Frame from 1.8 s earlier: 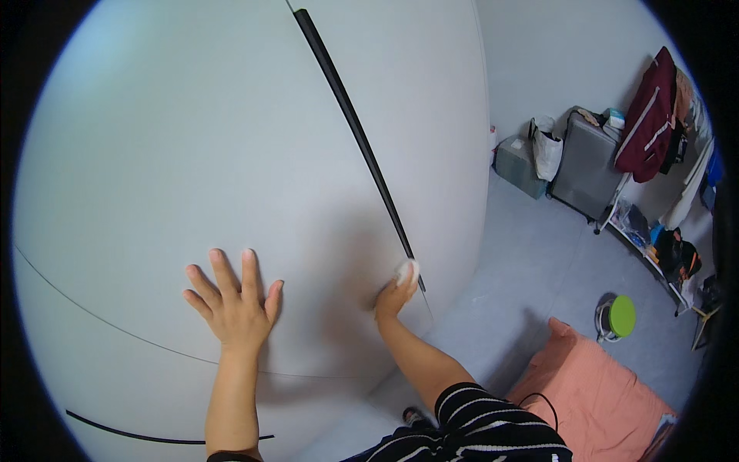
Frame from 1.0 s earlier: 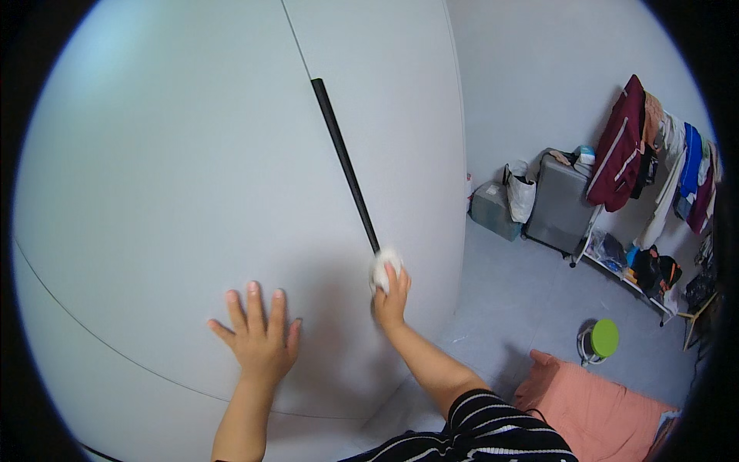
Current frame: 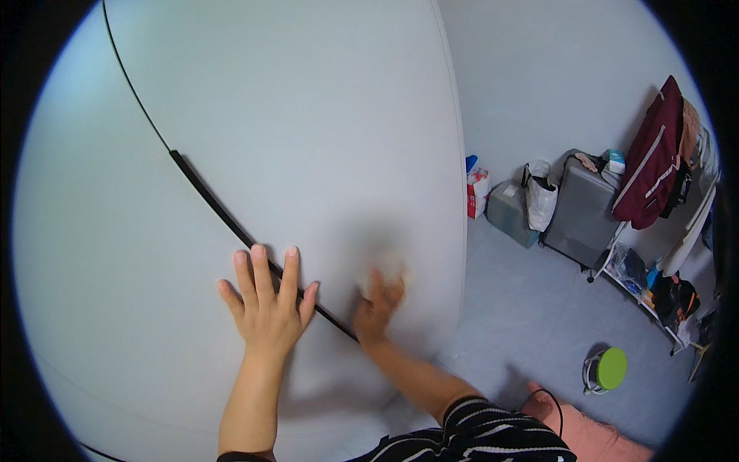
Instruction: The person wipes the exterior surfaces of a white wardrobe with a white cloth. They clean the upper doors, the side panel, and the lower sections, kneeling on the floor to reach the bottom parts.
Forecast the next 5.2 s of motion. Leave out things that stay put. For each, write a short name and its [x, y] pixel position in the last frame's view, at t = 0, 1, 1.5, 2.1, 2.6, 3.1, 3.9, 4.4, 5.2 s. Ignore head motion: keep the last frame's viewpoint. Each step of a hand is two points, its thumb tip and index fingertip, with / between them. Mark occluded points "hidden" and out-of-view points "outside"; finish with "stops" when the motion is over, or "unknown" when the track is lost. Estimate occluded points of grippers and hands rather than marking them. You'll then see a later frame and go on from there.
white cloth: [386, 275] [307, 140] [445, 271] [369, 221] [414, 295] [454, 276] [419, 314] [407, 154] [448, 131]
left hand: [312, 283]/[289, 252] [308, 283]/[289, 251] [302, 285]/[282, 251] [303, 283]/[281, 249] [304, 280]/[289, 248] [383, 291]/[394, 250] [377, 292]/[389, 253] [382, 293]/[391, 254] [431, 223]/[426, 192]
right hand: [368, 290]/[376, 269] [291, 166]/[255, 145] [449, 260]/[458, 257] [349, 249]/[344, 233] [405, 293]/[420, 277] [450, 270]/[461, 261] [413, 307]/[422, 292] [402, 186]/[379, 158] [441, 155]/[427, 140]

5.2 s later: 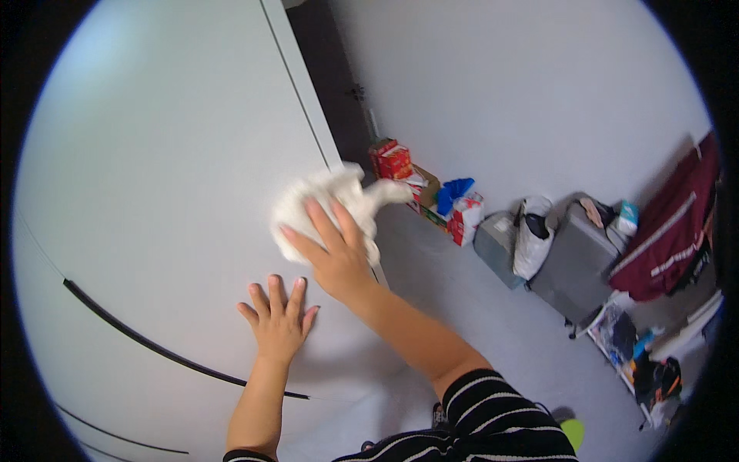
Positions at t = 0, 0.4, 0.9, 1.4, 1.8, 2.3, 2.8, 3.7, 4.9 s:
white cloth: [329, 211] [345, 232] [361, 193] [312, 147] [332, 203] [294, 78] [318, 157] outside outside
left hand: [312, 307]/[299, 279] [314, 315]/[302, 283] [339, 281]/[313, 246] [358, 221]/[317, 200] [350, 232]/[322, 198] [351, 235]/[320, 199] [335, 226]/[297, 193] [317, 199]/[302, 180] unknown
right hand: [314, 243]/[287, 230] [333, 253]/[317, 251] [359, 211]/[354, 184] [317, 161]/[303, 129] [331, 209]/[323, 191] [297, 114]/[288, 68] [337, 198]/[338, 178] outside outside

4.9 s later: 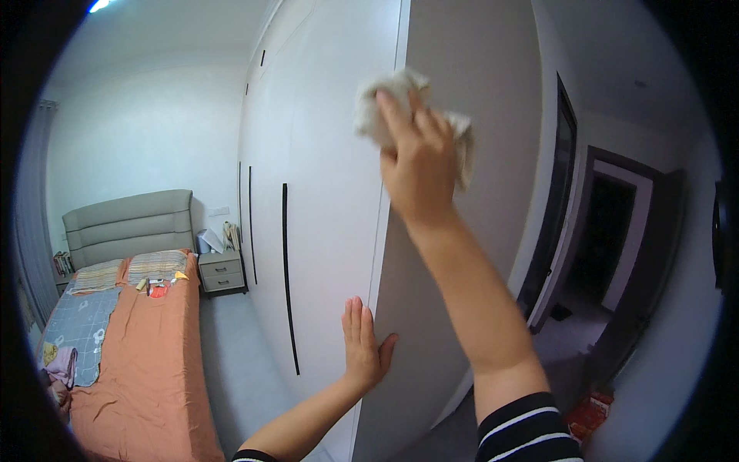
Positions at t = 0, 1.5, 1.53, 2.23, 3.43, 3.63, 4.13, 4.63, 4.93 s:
white cloth: [406, 119] [416, 14] [413, 20] [437, 13] [384, 350] [390, 383] [486, 234] [448, 180] [489, 163]
right hand: [389, 135]/[380, 101] [401, 8]/outside [400, 17]/outside outside [360, 355]/[393, 329] [363, 386]/[392, 364] [477, 223]/[505, 231] [433, 196]/[465, 176] [466, 179]/[490, 166]

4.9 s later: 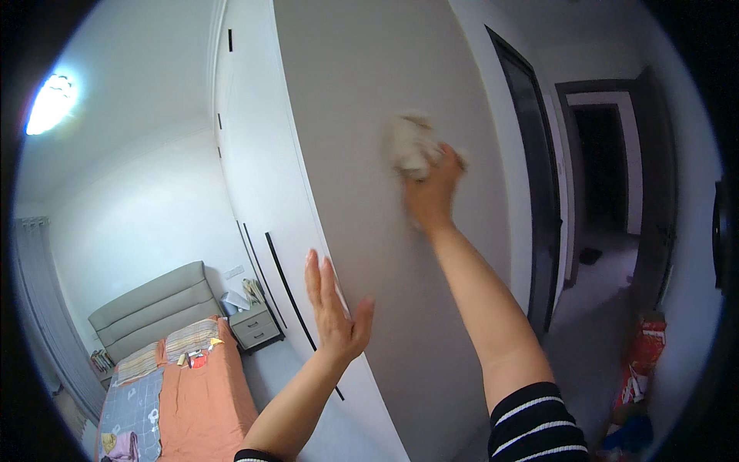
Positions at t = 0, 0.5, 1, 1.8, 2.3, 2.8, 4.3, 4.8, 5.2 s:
white cloth: [418, 150] [267, 127] [453, 133] [411, 63] [333, 14] [414, 45] [489, 165] [411, 104] [385, 94]
left hand: [366, 296]/[327, 261] [371, 282]/[342, 246] [377, 280]/[347, 248] [375, 282]/[348, 250] [373, 282]/[348, 249] stops
right hand: [400, 174]/[421, 152] [279, 154]/[276, 114] [437, 126]/[459, 114] [393, 65]/[407, 47] [304, 25]/[317, 3] [407, 44]/[421, 42] [475, 164]/[488, 160] [381, 123]/[394, 92] [378, 116]/[385, 84]

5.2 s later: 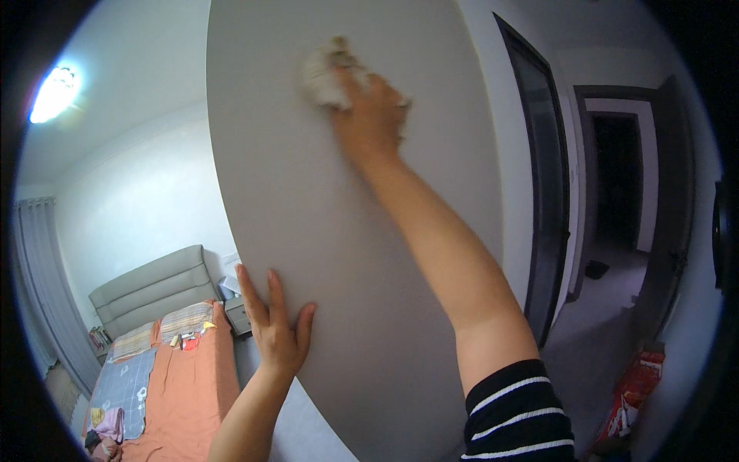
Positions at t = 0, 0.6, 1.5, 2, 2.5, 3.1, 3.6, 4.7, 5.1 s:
white cloth: [344, 83] [480, 123] [502, 193] [470, 179] [469, 181] stops
right hand: [336, 110]/[344, 71] [457, 111]/[472, 103] [480, 190]/[497, 186] [447, 184]/[469, 169] [444, 187]/[469, 170] [446, 189]/[469, 172] [445, 188]/[469, 170] [447, 184]/[462, 179] [450, 184]/[468, 177]

